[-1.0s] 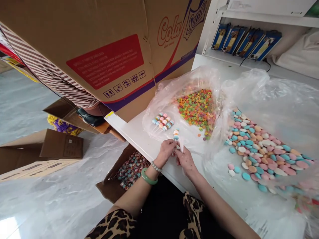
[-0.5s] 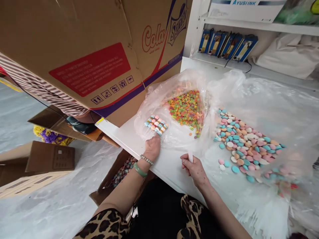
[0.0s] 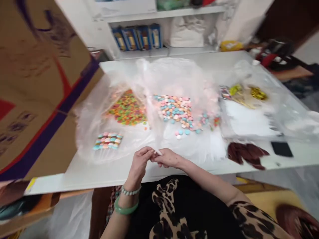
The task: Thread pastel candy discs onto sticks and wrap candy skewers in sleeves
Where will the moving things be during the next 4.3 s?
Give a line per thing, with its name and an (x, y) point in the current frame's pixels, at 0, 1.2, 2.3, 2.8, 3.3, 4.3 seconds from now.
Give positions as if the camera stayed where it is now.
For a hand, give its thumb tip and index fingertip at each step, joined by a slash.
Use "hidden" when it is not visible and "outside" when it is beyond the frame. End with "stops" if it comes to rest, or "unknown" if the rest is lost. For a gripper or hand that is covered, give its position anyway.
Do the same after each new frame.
bunch of white sticks: (158, 152) (203, 139) (200, 140) (199, 140) (195, 144) (180, 142)
white skewer stick: hidden (199, 147) (193, 140) (192, 140) (188, 143) (177, 141)
left hand: (155, 151)/(155, 155) (179, 136)/(181, 137) (180, 131)/(179, 134) (174, 134)/(177, 135) (173, 131)/(173, 128) (175, 134)/(176, 134)
right hand: (156, 160)/(154, 162) (195, 140)/(194, 143) (192, 141)/(191, 144) (191, 141)/(191, 144) (188, 143)/(184, 143) (182, 143)/(179, 146)

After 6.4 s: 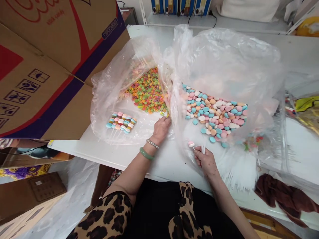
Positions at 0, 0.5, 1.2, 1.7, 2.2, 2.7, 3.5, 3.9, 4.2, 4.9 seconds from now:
bunch of white sticks: (203, 150) (203, 150) (204, 152) (196, 155) (190, 153) (190, 153) (187, 153) (188, 154) (184, 155) (222, 148)
white skewer stick: (194, 149) (194, 149) (193, 151) (185, 155) (180, 152) (180, 152) (180, 152) (180, 153) (179, 153) (208, 148)
pink candy disc: (191, 144) (191, 144) (189, 145) (182, 149) (177, 147) (177, 147) (176, 148) (176, 149) (175, 149) (207, 144)
red gummy ring: hidden hidden (163, 125) (160, 125) (157, 125) (161, 131) (170, 144) (182, 143) (189, 142) (206, 140)
left hand: (169, 123)/(171, 125) (166, 124)/(167, 126) (161, 125)/(160, 125) (161, 126)/(162, 127) (159, 129)/(161, 128) (157, 124)/(157, 120) (172, 139)/(171, 142) (172, 141)/(170, 144) (176, 146)/(172, 148) (196, 127)/(197, 126)
right hand: (193, 150)/(195, 151) (194, 150)/(195, 152) (194, 154)/(193, 154) (188, 157)/(187, 158) (182, 155)/(182, 157) (183, 155)/(183, 157) (182, 155)/(180, 157) (183, 156)/(182, 159) (182, 156)/(178, 158) (207, 147)/(207, 148)

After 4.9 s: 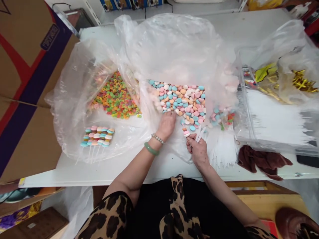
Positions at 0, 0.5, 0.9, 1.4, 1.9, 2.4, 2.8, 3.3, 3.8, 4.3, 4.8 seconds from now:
bunch of white sticks: (200, 134) (204, 133) (205, 132) (203, 132) (183, 145) (180, 145) (178, 145) (178, 145) (179, 143) (178, 141) (175, 140)
white skewer stick: (188, 137) (191, 137) (193, 136) (192, 136) (177, 144) (174, 145) (172, 144) (172, 144) (174, 144) (174, 141) (171, 141)
pink candy disc: (186, 133) (190, 132) (191, 131) (190, 131) (174, 141) (172, 142) (170, 142) (170, 142) (172, 141) (172, 139) (169, 139)
red gummy ring: (185, 130) hidden hidden hidden (172, 138) (170, 139) (168, 140) (167, 140) (169, 139) hidden hidden
orange and white candy disc: hidden hidden hidden hidden (165, 128) (163, 133) (162, 135) (161, 132) (164, 134) (168, 137) hidden
left hand: (174, 120)/(176, 119) (173, 117)/(174, 115) (182, 115)/(184, 112) (177, 128)/(179, 127) (163, 125)/(165, 123) (161, 131)/(164, 128) (161, 131)/(164, 129) (160, 128)/(162, 128) (162, 130)/(165, 128) (165, 131)/(168, 130) (166, 131)/(168, 131)
right hand: (187, 137)/(188, 138) (191, 135)/(191, 137) (192, 134)/(193, 136) (191, 135)/(191, 136) (181, 145)/(177, 146) (178, 146)/(174, 147) (178, 145)/(172, 145) (174, 145)/(173, 149) (176, 143)/(176, 148) (175, 141)/(174, 145) (172, 141)/(171, 145)

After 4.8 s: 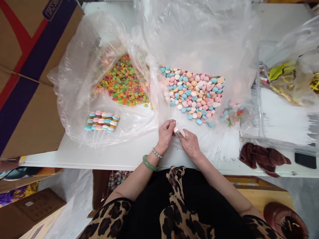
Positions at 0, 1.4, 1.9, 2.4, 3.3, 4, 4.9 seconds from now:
bunch of white sticks: (182, 133) (188, 134) (187, 134) (187, 134) (176, 141) (178, 141) (187, 140)
white skewer stick: (178, 133) (180, 132) (178, 132) (178, 134) (166, 140) (169, 140) (178, 137)
pink candy disc: (176, 131) (178, 130) (177, 131) (177, 132) (166, 139) (169, 140) (178, 137)
red gummy ring: hidden (177, 128) (176, 128) (175, 129) (163, 137) (167, 137) (176, 135)
orange and white candy disc: hidden (175, 125) (174, 126) (173, 127) (160, 134) (164, 135) (174, 132)
left hand: (174, 123)/(176, 123) (137, 114)/(135, 114) (137, 118)/(136, 119) (138, 124)/(139, 129) (154, 127)/(155, 129) (159, 130)/(161, 132) (177, 127)/(176, 127)
right hand: (179, 133)/(178, 137) (181, 134)/(181, 137) (179, 135)/(179, 136) (179, 136)/(179, 138) (171, 142)/(170, 147) (173, 141)/(173, 146) (182, 141)/(181, 145)

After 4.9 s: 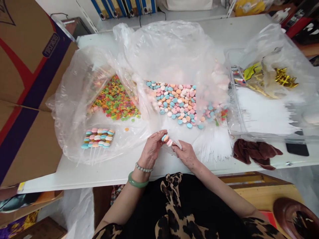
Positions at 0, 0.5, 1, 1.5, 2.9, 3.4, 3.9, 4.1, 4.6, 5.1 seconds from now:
bunch of white sticks: (178, 144) (204, 137) (204, 135) (203, 132) (188, 141) (184, 142) (183, 141) (180, 141) (184, 140) (182, 139)
white skewer stick: (169, 142) (192, 132) (192, 132) (191, 132) (177, 137) (175, 139) (174, 138) (173, 139) (176, 140) (170, 137)
pink candy disc: (169, 142) (193, 133) (193, 133) (192, 131) (179, 139) (177, 140) (176, 140) (174, 141) (178, 142) (173, 140)
red gummy ring: (167, 140) hidden hidden hidden (177, 136) (174, 138) hidden hidden hidden hidden
orange and white candy disc: (165, 138) (191, 129) (191, 129) (190, 127) (175, 134) (172, 136) (172, 136) (172, 137) (174, 139) (169, 135)
blue candy disc: hidden hidden hidden hidden (166, 125) (165, 127) (167, 129) (170, 135) (172, 137) (165, 132)
left hand: (166, 133)/(167, 133) (179, 121)/(178, 120) (178, 125)/(180, 122) (175, 120)/(178, 117) (165, 121)/(167, 119) (163, 124)/(165, 122) (166, 126)/(168, 125) (169, 128)/(171, 128) (171, 132)/(174, 132) (162, 127)/(166, 124)
right hand: (173, 146)/(173, 150) (193, 137)/(193, 138) (194, 135)/(194, 137) (193, 135)/(193, 137) (183, 142)/(181, 144) (179, 142)/(179, 146) (178, 142)/(178, 146) (177, 142)/(176, 146) (180, 143)/(179, 146) (175, 143)/(175, 144)

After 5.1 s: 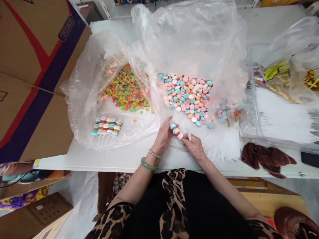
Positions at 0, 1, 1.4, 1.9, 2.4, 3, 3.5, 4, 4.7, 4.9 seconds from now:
bunch of white sticks: (189, 136) (133, 136) (130, 135) (137, 142) (157, 156) (195, 141) (215, 129) (201, 140) stops
white skewer stick: (177, 132) (128, 130) (120, 130) stops
pink candy disc: (180, 135) (126, 132) (117, 134) stops
orange and white candy disc: (176, 131) (126, 127) (120, 128) stops
blue candy disc: (172, 127) (125, 123) (123, 123) stops
orange candy disc: hidden hidden hidden hidden hidden hidden hidden (172, 129) (171, 133) (165, 129)
left hand: (171, 121)/(174, 119) (104, 142)/(106, 138) (117, 142)/(120, 144) (120, 144)/(123, 143) (159, 159)/(157, 159) (176, 130)/(176, 134) (185, 126)/(185, 125) (165, 128)/(167, 127) (169, 134)/(170, 134) (166, 131)/(167, 129)
right hand: (182, 139)/(182, 140) (123, 138)/(126, 138) (124, 143)/(125, 142) (132, 151)/(133, 152) (152, 167)/(154, 168) (185, 141)/(185, 142) (204, 132)/(204, 133) (194, 140)/(194, 141) stops

